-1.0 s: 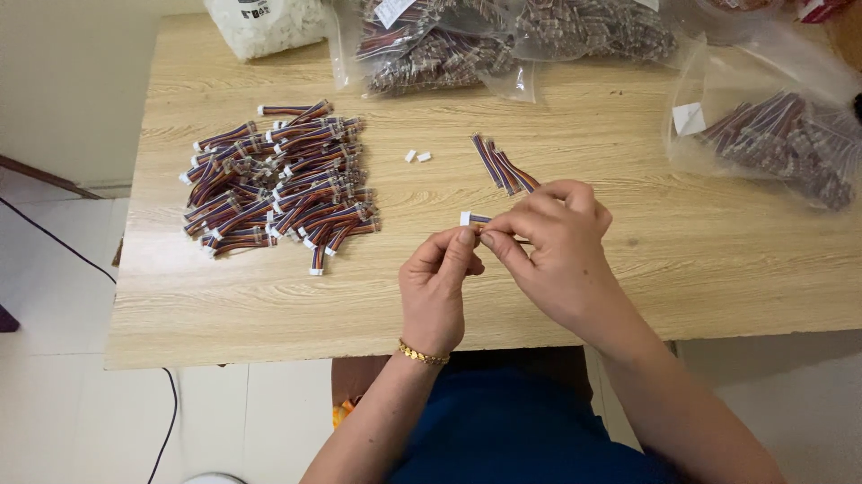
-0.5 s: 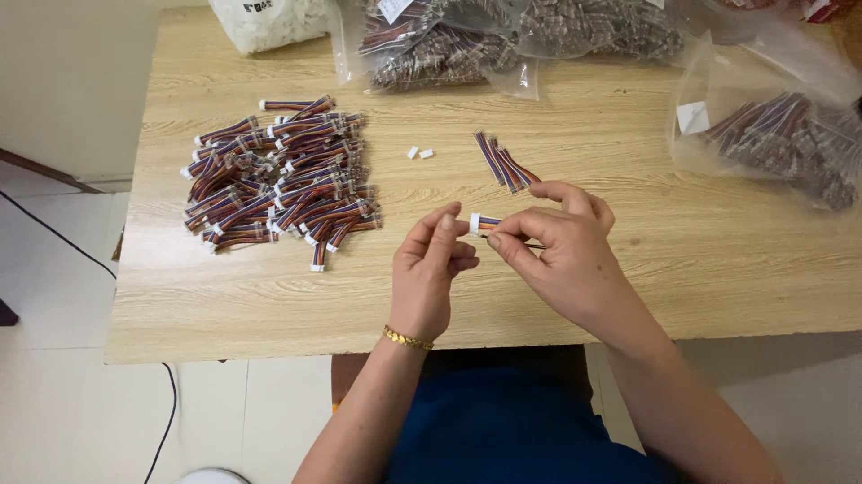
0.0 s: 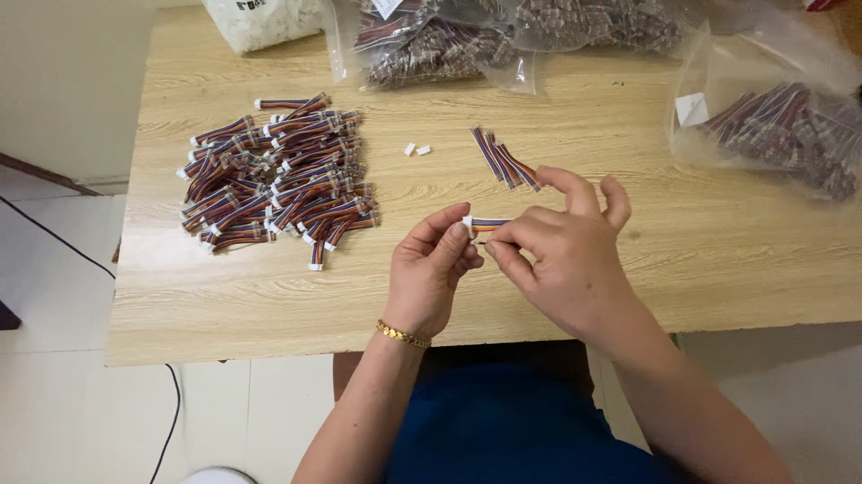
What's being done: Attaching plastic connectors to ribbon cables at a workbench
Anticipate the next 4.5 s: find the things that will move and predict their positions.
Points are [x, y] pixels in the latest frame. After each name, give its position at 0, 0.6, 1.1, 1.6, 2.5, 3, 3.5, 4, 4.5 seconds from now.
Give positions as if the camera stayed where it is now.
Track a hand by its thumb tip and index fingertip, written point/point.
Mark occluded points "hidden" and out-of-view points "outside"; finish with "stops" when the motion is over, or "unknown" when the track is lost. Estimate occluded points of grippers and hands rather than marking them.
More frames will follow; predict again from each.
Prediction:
ribbon cable with white connector: [490, 227] [493, 231] [494, 231] [495, 229] [489, 228] [489, 229] [479, 222] [310, 184] [329, 196]
multicolored ribbon cable: [519, 163] [519, 163] [519, 163] [519, 163] [519, 163] [519, 163] [519, 163] [519, 163] [537, 157]
left hand: [463, 226]/[467, 210] [462, 233]/[470, 213] [463, 235]/[471, 215] [467, 234]/[471, 218] [467, 236]/[467, 219] [467, 239]/[466, 223] [457, 228]/[455, 213] [285, 199]/[274, 195] [403, 235]/[396, 212]
right hand: [497, 243]/[499, 249] [499, 238]/[510, 255] [496, 238]/[508, 256] [499, 229]/[517, 254] [489, 230]/[498, 248] [489, 235]/[497, 251] [476, 234]/[479, 238] [551, 205]/[553, 197] [544, 178]/[548, 180]

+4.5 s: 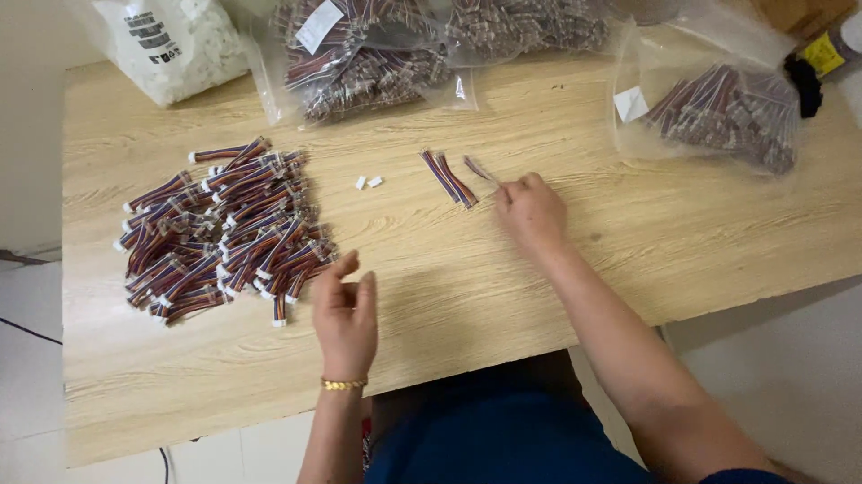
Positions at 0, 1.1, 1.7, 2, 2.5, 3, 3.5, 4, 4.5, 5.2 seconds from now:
multicolored ribbon cable: [488, 176] [473, 288] [470, 284] [478, 298] [475, 297] [456, 314] [449, 305] [447, 246] [443, 197] [445, 260]
small white plastic connector: [376, 180] [376, 180] [376, 180] [376, 180] [376, 180] [376, 180] [376, 180] [376, 180] [386, 204] [405, 248]
left hand: [365, 276]/[354, 254] [464, 271]/[473, 275] [460, 271]/[469, 277] [465, 279]/[469, 290] [448, 288]/[451, 296] [450, 297]/[448, 299] [443, 289]/[442, 287] [378, 205]/[377, 196] [383, 189]/[377, 183] [394, 242]/[413, 232]
right hand: [500, 190]/[505, 191] [479, 253]/[476, 267] [475, 257]/[473, 264] [484, 253]/[478, 254] [502, 245]/[495, 237] [462, 291]/[472, 291] [464, 285]/[478, 285] [452, 249]/[450, 259] [448, 223]/[450, 231] [445, 257]/[451, 271]

